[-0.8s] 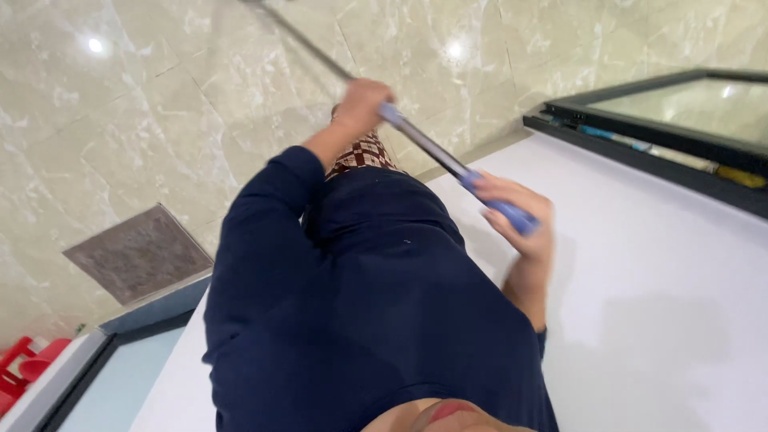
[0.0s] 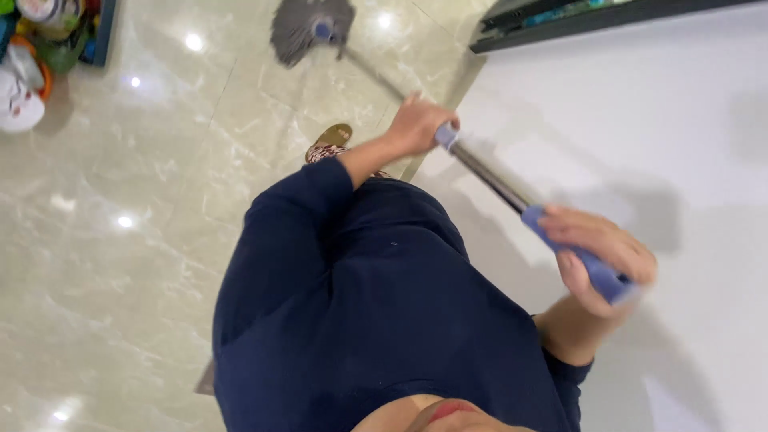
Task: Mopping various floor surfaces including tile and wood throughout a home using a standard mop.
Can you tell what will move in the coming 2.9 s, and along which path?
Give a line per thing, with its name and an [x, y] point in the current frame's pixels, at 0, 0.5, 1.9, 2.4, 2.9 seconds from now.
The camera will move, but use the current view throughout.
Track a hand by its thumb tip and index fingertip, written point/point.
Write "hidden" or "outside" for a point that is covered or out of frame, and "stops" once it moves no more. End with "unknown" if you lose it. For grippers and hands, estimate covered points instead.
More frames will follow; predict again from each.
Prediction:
mop with metal pole and blue grip: [446, 137] [441, 80] outside outside outside
left hand: [445, 129]/[455, 131] [420, 72]/[430, 66] [516, 3]/outside outside outside
right hand: [565, 250]/[553, 238] [455, 184]/[460, 169] [708, 37]/[703, 31] outside outside

